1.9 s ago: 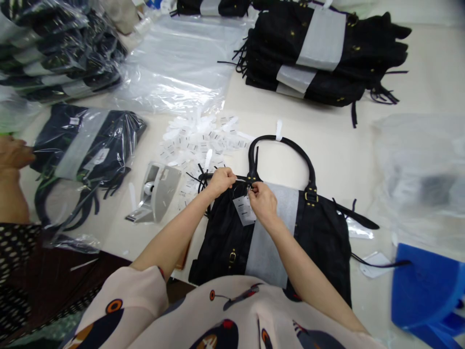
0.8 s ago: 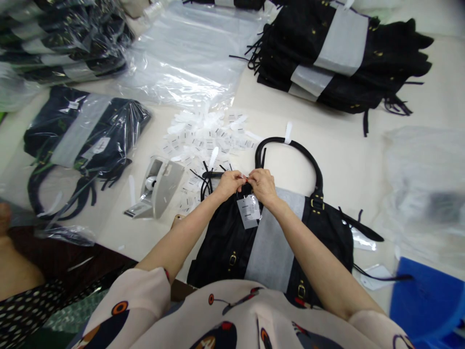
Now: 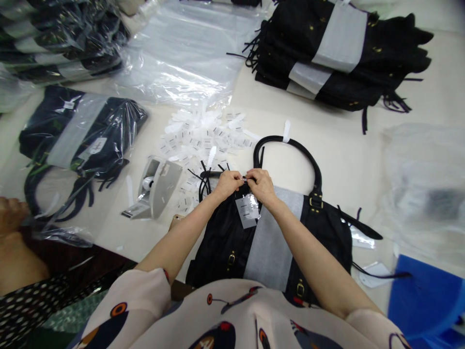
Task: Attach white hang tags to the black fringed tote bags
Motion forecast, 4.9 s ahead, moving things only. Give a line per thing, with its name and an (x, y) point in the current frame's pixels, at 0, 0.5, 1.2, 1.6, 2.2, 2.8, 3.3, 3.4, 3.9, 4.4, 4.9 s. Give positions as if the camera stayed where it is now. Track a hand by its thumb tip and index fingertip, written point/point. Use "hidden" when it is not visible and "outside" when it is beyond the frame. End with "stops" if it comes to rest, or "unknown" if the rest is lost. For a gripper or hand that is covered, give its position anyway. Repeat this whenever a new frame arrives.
white barcode hang tag: (251, 206) (251, 205) (248, 199) (258, 197) (254, 201) (241, 199) (230, 195) (224, 202) (227, 203) (227, 202) (233, 200)
grey hang tag: (245, 213) (245, 213) (246, 213) (245, 210) (242, 198) (247, 206) (249, 199) (249, 199) (242, 200) (239, 217) (237, 218)
left hand: (243, 182)/(243, 183) (242, 181)/(241, 181) (243, 190)/(240, 184) (239, 189)/(239, 185) (247, 190)/(242, 187) (247, 220)/(244, 214) (231, 204)/(232, 208) (225, 213)/(226, 216) (220, 212)/(227, 210) (231, 211)/(234, 213) (234, 213)/(239, 210)
right hand: (249, 180)/(245, 179) (253, 179)/(250, 178) (255, 200)/(256, 202) (264, 200)/(263, 199) (257, 204)/(259, 203) (245, 198)/(251, 199) (254, 204)/(251, 199) (262, 202)/(259, 195) (246, 208)/(248, 201) (233, 230)/(235, 234) (233, 234)/(233, 239)

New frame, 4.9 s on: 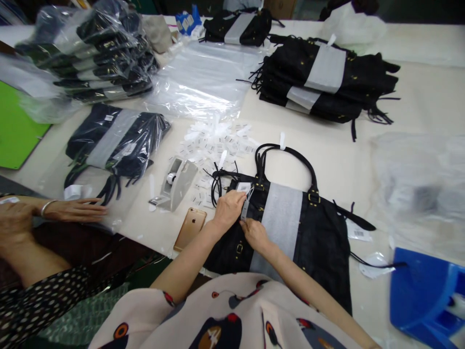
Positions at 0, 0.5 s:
white barcode hang tag: (243, 189) (227, 182)
left hand: (244, 199)/(248, 198) (226, 191)/(231, 187)
right hand: (241, 223)/(242, 228) (243, 230)/(243, 240)

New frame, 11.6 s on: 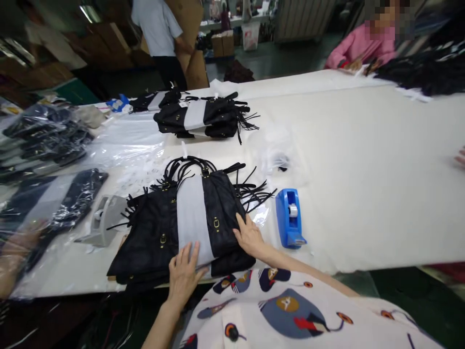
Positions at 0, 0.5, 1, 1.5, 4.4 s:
left hand: (201, 265)/(196, 244) (196, 266)/(192, 245) (197, 267)/(192, 245) (222, 254)/(212, 229) unknown
right hand: (234, 229)/(236, 214) (263, 220)/(267, 212) (263, 215)/(264, 213) (270, 220)/(267, 216) (252, 206)/(247, 206)

